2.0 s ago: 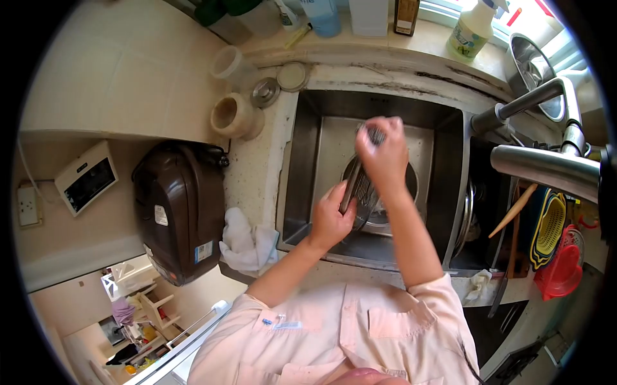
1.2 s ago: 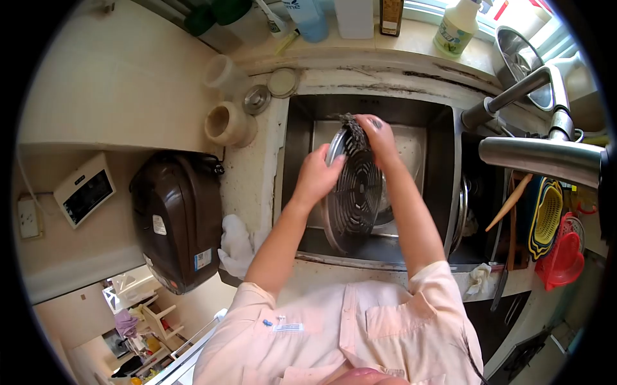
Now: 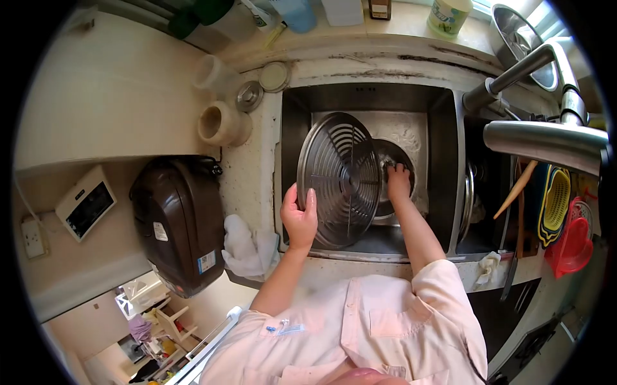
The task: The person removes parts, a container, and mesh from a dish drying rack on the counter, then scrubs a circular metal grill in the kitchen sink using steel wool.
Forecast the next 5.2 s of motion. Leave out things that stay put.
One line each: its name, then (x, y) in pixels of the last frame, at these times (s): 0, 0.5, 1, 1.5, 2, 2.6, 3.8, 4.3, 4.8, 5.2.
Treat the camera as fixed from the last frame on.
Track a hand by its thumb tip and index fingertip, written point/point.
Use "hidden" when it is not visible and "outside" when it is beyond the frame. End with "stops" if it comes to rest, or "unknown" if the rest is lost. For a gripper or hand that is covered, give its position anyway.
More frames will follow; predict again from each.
round slotted metal grill: (343, 180) (338, 180) (333, 179) (339, 181) (340, 181) (340, 182) (368, 208) (360, 192) (335, 183) (337, 179)
steel wool scrubber: (390, 168) (357, 146) (354, 177) (390, 150) (330, 164) (389, 161) (445, 201) (397, 171) (390, 170) (339, 166)
left hand: (311, 189)/(305, 180) (294, 184)/(295, 185) (291, 185)/(294, 184) (294, 187)/(296, 194) (296, 186)/(298, 193) (294, 181)/(298, 187) (341, 228)/(350, 220) (313, 200)/(318, 198) (299, 191)/(301, 189) (295, 188)/(301, 191)
right hand: (389, 180)/(390, 167) (353, 150)/(356, 136) (354, 184)/(359, 167) (385, 156)/(388, 148) (329, 175)/(324, 159) (387, 171)/(389, 164) (447, 208)/(455, 184) (398, 178)/(405, 162) (388, 178)/(389, 166) (336, 170)/(335, 158)

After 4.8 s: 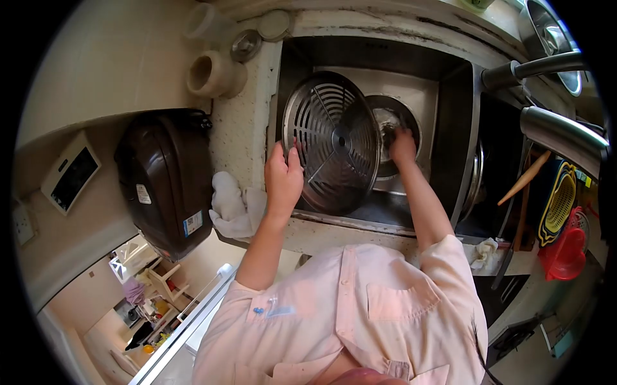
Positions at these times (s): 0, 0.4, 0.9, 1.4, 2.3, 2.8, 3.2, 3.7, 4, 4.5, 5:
steel wool scrubber: (393, 135) (341, 124) (380, 120) (309, 136) (302, 116) (310, 102) (297, 127) (391, 125) (386, 115) (322, 84) (318, 85)
left hand: (294, 149)/(297, 146) (291, 144)/(297, 148) (290, 145)/(294, 140) (288, 138)/(290, 132) (291, 140)/(286, 130) (292, 142)/(287, 132) (294, 145)/(288, 136) (290, 139)/(293, 130) (292, 138)/(292, 132) (299, 147)/(286, 136) (299, 148)/(285, 137)
right hand: (391, 142)/(393, 130) (337, 128)/(337, 115) (381, 123)/(384, 113) (317, 149)/(312, 132) (313, 130)/(300, 123) (315, 120)/(308, 114) (311, 134)/(302, 129) (392, 140)/(391, 127) (388, 121)/(393, 110) (326, 96)/(315, 85) (326, 102)/(316, 87)

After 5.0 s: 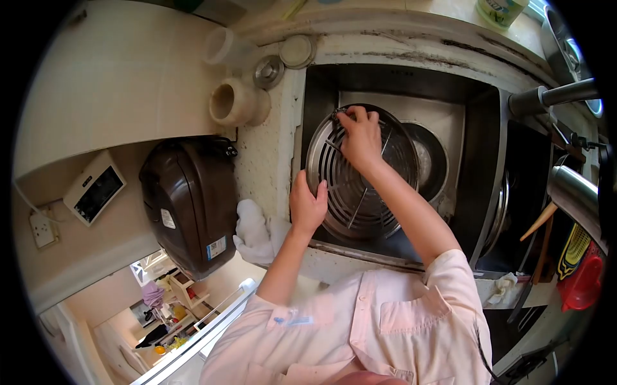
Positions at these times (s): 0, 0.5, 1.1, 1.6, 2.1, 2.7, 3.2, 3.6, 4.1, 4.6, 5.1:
round slotted metal grill: (363, 171) (363, 171) (366, 171) (365, 169) (363, 176) (362, 176) (363, 172) (360, 173) (359, 172) (361, 173) (334, 182)
steel wool scrubber: (342, 116) (340, 118) (328, 135) (318, 165) (383, 128) (407, 147) (317, 156) (325, 128) (316, 154) (321, 146) (408, 156)
left hand: (323, 182)/(310, 171) (324, 183)/(309, 171) (325, 183)/(314, 173) (325, 186)/(311, 177) (324, 192)/(314, 185) (306, 167)/(308, 163) (319, 186)/(309, 181) (321, 190)/(310, 183) (319, 189)/(309, 184) (321, 190)/(310, 184) (293, 203)/(293, 196)
right hand: (351, 135)/(340, 119) (345, 135)/(337, 119) (339, 151)/(327, 137) (329, 173)/(315, 161) (387, 131)/(383, 117) (411, 157)/(408, 139) (317, 161)/(314, 154) (327, 134)/(325, 129) (317, 147)/(315, 146) (319, 149)/(317, 148) (410, 169)/(402, 156)

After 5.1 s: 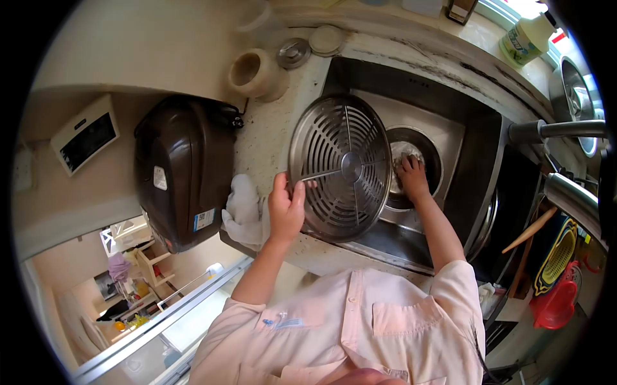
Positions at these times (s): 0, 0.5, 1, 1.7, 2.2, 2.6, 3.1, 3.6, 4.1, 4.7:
round slotted metal grill: (344, 167) (339, 227) (345, 250) (342, 247) (339, 244) (340, 250) (343, 204) (364, 166) (369, 166) (372, 166)
steel wool scrubber: (405, 162) (386, 182) (300, 239) (300, 220) (290, 222) (294, 231) (429, 158) (414, 155) (367, 166) (377, 163)
left hand: (301, 181)/(301, 175) (292, 253)/(289, 242) (309, 271)/(302, 260) (315, 274)/(313, 276) (315, 274)/(314, 274) (292, 238)/(294, 234) (284, 209)/(291, 198) (318, 173)/(320, 169) (321, 156)/(330, 159) (329, 138)/(337, 147)
right hand: (405, 174)/(400, 161) (384, 183)/(384, 170) (306, 243)/(298, 234) (303, 218)/(299, 213) (293, 225)/(287, 220) (301, 232)/(294, 224) (426, 158)/(430, 151) (409, 157)/(412, 149) (364, 163)/(366, 162) (378, 162)/(383, 156)

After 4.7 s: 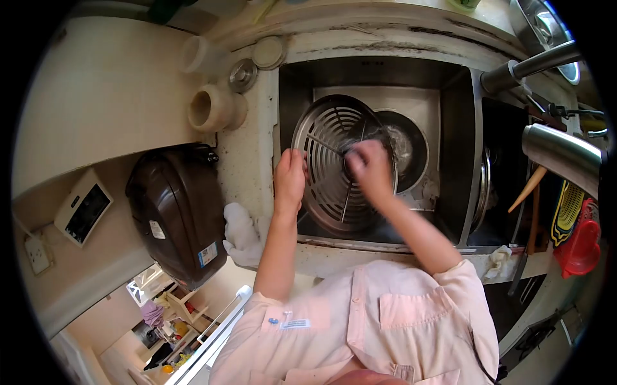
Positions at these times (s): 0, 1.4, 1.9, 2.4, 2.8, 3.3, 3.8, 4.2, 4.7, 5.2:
round slotted metal grill: (345, 164) (347, 163) (325, 160) (334, 154) (335, 155) (338, 160) (339, 157) (337, 158) stops
steel wool scrubber: (351, 158) (348, 114) (395, 140) (301, 140) (309, 123) (303, 137) (297, 155) (293, 160) (394, 146) (314, 113)
left hand: (294, 149)/(306, 155) (300, 163)/(302, 167) (278, 162)/(282, 163) (273, 163)/(291, 153) (270, 164)/(294, 154) (268, 167)/(296, 157) (261, 165)/(292, 152) (256, 162)/(289, 150) (269, 158)/(284, 165) (290, 168)/(289, 165)
right hand: (351, 157)/(355, 149) (341, 121)/(343, 110) (392, 146)/(392, 135) (300, 149)/(296, 138) (305, 122)/(303, 115) (302, 139)/(302, 130) (303, 159)/(297, 155) (299, 173)/(294, 168) (394, 158)/(389, 145) (312, 117)/(310, 107)

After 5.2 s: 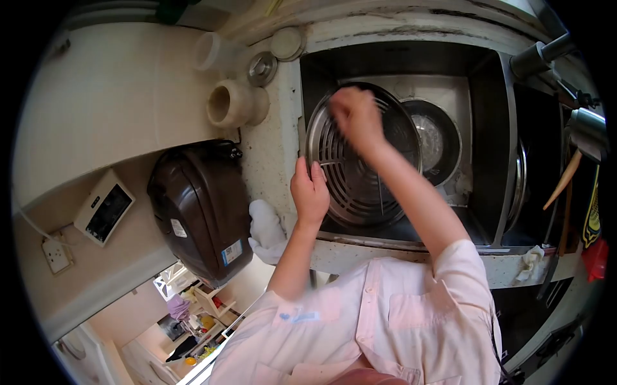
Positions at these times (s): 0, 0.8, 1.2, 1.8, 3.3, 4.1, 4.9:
round slotted metal grill: (364, 155) (371, 158) (372, 158) (375, 156) (369, 160) (373, 158) (374, 167)
steel wool scrubber: (339, 103) (345, 115) (419, 125) (336, 137) (339, 107) hidden (416, 128)
left hand: (316, 162)/(315, 159) (322, 169)/(321, 164) (318, 148)/(324, 147) (327, 160)/(323, 158) (331, 174)/(327, 168) (328, 171)/(321, 155) (323, 138)/(335, 142)
right hand: (338, 108)/(334, 97) (350, 124)/(346, 109) (417, 130)/(421, 117) (344, 143)/(338, 127) (339, 110)/(336, 107) (314, 161)/(308, 150) (415, 138)/(409, 123)

